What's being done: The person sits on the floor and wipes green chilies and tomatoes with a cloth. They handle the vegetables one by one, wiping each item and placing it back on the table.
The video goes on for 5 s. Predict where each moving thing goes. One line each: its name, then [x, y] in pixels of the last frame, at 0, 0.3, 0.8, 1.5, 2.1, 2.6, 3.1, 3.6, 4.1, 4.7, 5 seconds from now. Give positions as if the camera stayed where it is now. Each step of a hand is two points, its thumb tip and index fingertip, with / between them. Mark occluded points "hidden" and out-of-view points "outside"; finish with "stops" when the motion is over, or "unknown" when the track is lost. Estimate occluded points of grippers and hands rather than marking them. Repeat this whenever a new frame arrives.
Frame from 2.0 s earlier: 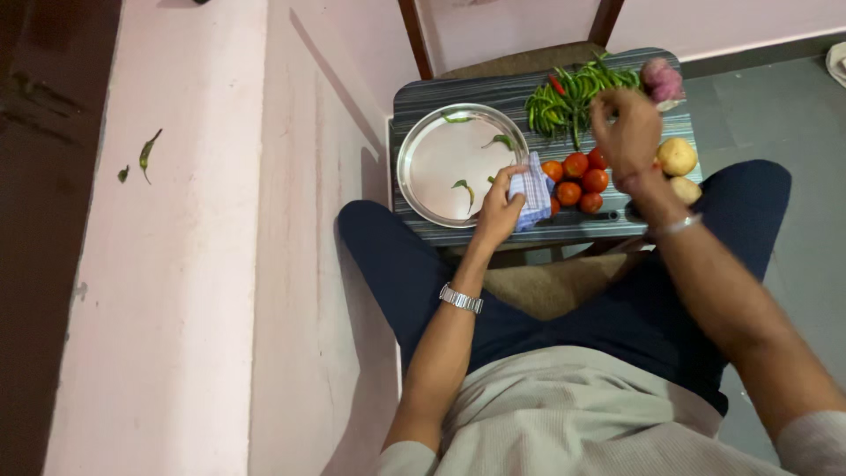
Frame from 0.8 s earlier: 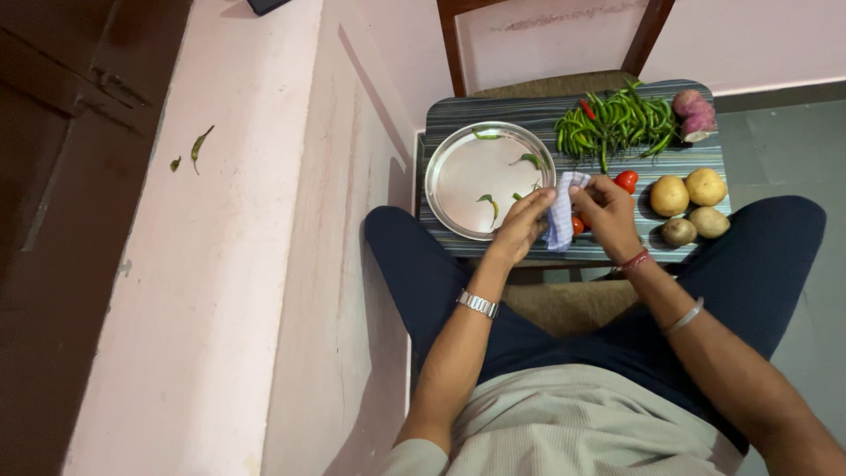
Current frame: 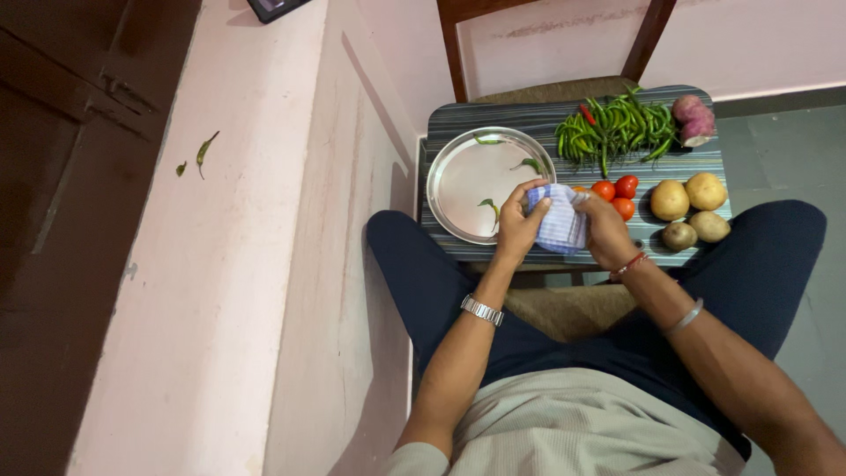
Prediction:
blue and white checked cloth: [559, 218] [557, 219] [559, 224] [575, 196] [586, 193] [585, 195] [582, 197] [580, 197] [558, 206] [553, 207] [566, 191]
left hand: [551, 201]/[548, 182] [560, 205]/[559, 186] [556, 216]/[545, 192] [504, 183]/[496, 180] [530, 219]/[519, 212] [521, 211]/[519, 209] [531, 211]/[519, 211] [532, 192]/[526, 192] [544, 204]/[555, 202] [547, 216]/[553, 196] [552, 214]/[562, 200]
right hand: [579, 203]/[567, 197] [570, 207]/[566, 193] [563, 203]/[550, 206] [572, 194]/[576, 184] [582, 190]/[585, 182] [581, 192]/[584, 183] [578, 193]/[579, 183] [577, 197]/[580, 185] [556, 206]/[559, 194] [557, 215]/[544, 201] [577, 201]/[563, 184]

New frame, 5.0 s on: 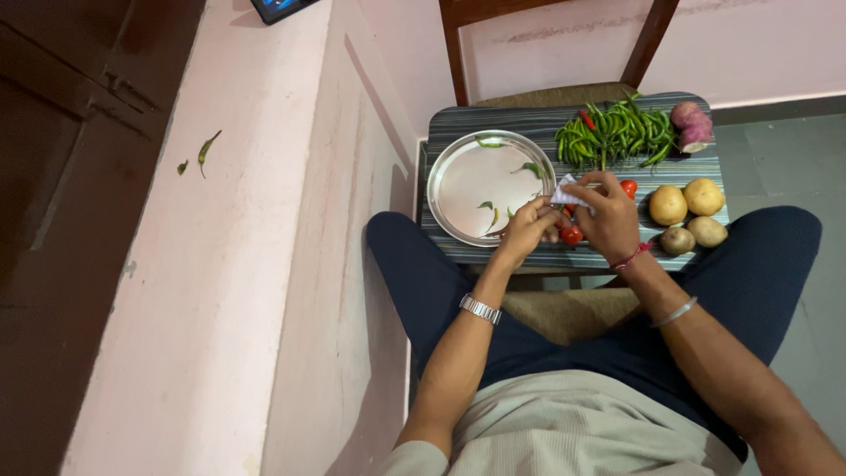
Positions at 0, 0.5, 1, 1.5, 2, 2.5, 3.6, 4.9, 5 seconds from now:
blue and white checked cloth: [568, 193] [562, 198] [557, 206] [555, 206] [562, 201] [555, 209] stops
left hand: [553, 216]/[563, 202] [552, 213]/[563, 209] [544, 210]/[559, 203] [542, 206]/[553, 195] [551, 208]/[561, 200] [543, 207]/[554, 201] [541, 207]/[553, 200] [536, 201]/[551, 198] [536, 202]/[552, 201]
right hand: [579, 203]/[565, 187] [570, 205]/[558, 190] [564, 213]/[553, 195] [561, 215]/[551, 197] [569, 209]/[557, 192] [559, 216]/[548, 197] [567, 216]/[553, 197] [561, 214]/[554, 195] [556, 216]/[548, 198]

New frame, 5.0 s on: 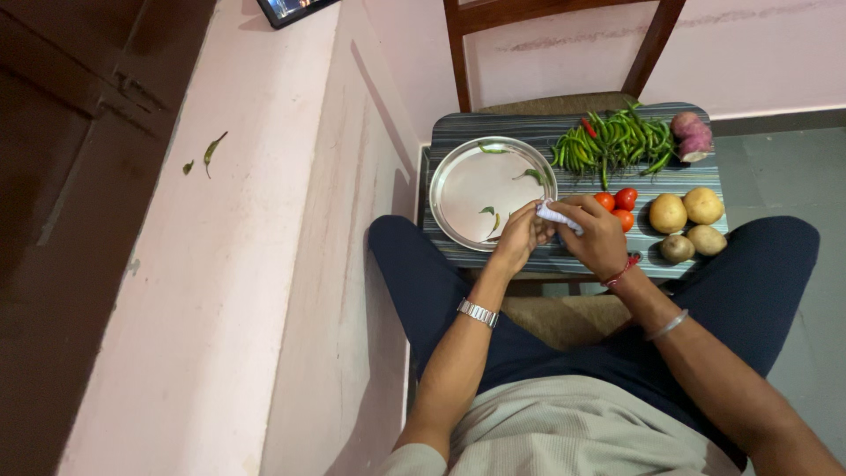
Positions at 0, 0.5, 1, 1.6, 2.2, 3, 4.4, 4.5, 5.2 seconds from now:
blue and white checked cloth: [556, 216] [571, 207] [579, 202] [572, 207] [574, 203] [561, 213] [574, 202] [574, 201] [565, 211]
right hand: [558, 222]/[550, 204] [574, 215]/[568, 195] [578, 207]/[575, 188] [571, 214]/[567, 195] [572, 210]/[568, 191] [561, 220]/[555, 201] [573, 209]/[570, 190] [573, 208]/[569, 190] [570, 218]/[562, 198]

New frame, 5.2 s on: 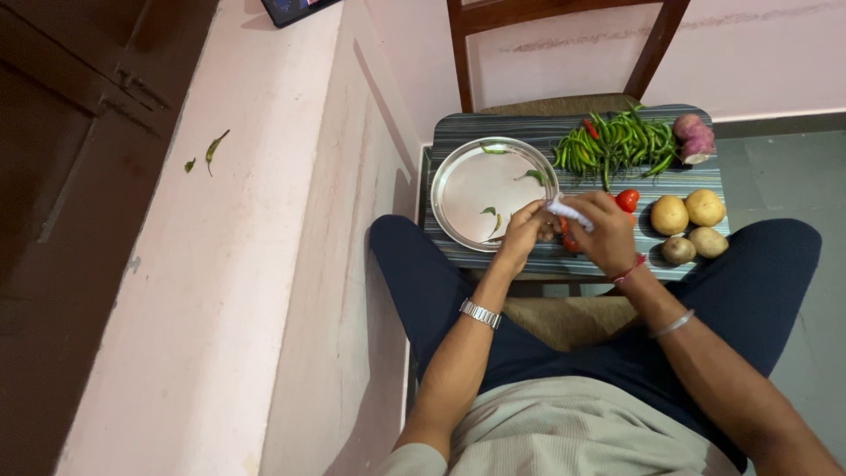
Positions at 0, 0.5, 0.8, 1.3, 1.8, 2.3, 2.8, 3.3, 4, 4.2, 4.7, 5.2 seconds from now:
blue and white checked cloth: [566, 212] [588, 196] [600, 193] [559, 217] [552, 228] [545, 219] [546, 224] [546, 220] [578, 195] [591, 192] [585, 197] [567, 204]
curved green chili: [493, 213] [493, 213] [493, 213] [493, 213] [493, 213] [493, 213] [493, 213] [493, 213] hidden hidden hidden [532, 200]
left hand: [546, 212]/[559, 208] [551, 209]/[562, 212] [549, 207]/[564, 209] [550, 208]/[562, 208] [551, 209]/[559, 211] [545, 205]/[554, 207] [547, 210]/[555, 210] [546, 210]/[553, 208] [519, 203]/[512, 189] [517, 222]/[504, 210] [519, 214]/[519, 214] [532, 204]/[537, 198]
right hand: [570, 218]/[563, 198] [584, 196]/[584, 182] [609, 184]/[612, 182] [563, 218]/[574, 193] [574, 210]/[573, 201] [636, 167]/[640, 160] [687, 132]/[695, 124] [670, 128]/[675, 127] [577, 203]/[572, 198] [589, 198]/[584, 190] [583, 200]/[578, 195] [569, 209]/[568, 188]

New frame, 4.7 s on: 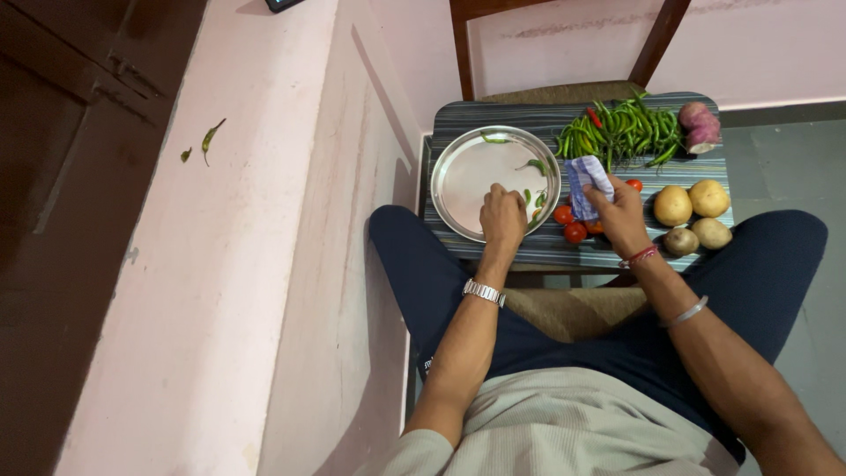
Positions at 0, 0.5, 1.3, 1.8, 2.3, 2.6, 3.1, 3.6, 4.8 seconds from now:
blue and white checked cloth: [588, 186] [570, 193] [570, 211] [565, 212] [568, 210] [565, 209] [572, 194] [568, 200] [569, 211]
curved green chili: hidden [534, 190] [539, 190] [542, 191] [536, 199] [544, 202] [557, 207] [560, 215] hidden
left hand: [521, 204]/[520, 203] [534, 194]/[539, 187] [546, 196]/[550, 191] [541, 194]/[551, 193] [532, 190]/[535, 191] [543, 202]/[551, 196] [553, 201]/[562, 201] [556, 204]/[560, 199] [544, 202]/[559, 212]
right hand: [586, 190]/[581, 184] [572, 198]/[570, 177] [568, 210]/[562, 205] [561, 209]/[555, 203] [570, 206]/[561, 189] [569, 212]/[561, 190] [568, 198]/[569, 181] [570, 206]/[563, 187] [566, 212]/[559, 193]

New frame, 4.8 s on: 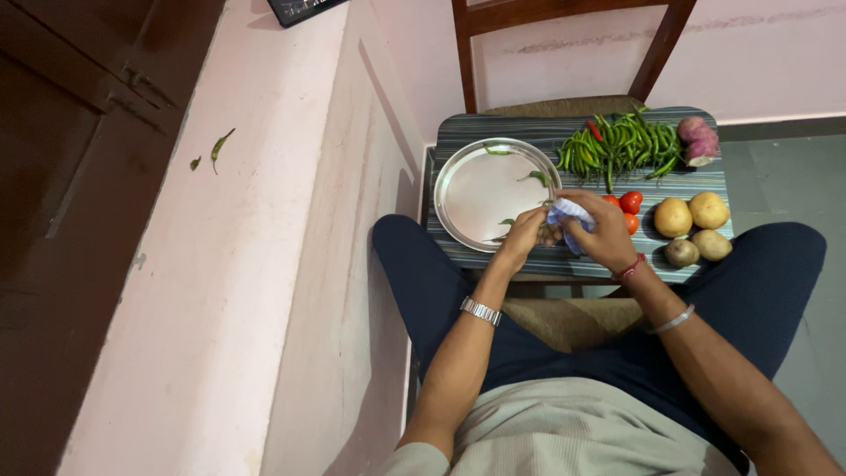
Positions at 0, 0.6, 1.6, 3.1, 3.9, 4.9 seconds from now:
blue and white checked cloth: [570, 219] [573, 219] [575, 202] [566, 210] [567, 209] [575, 204]

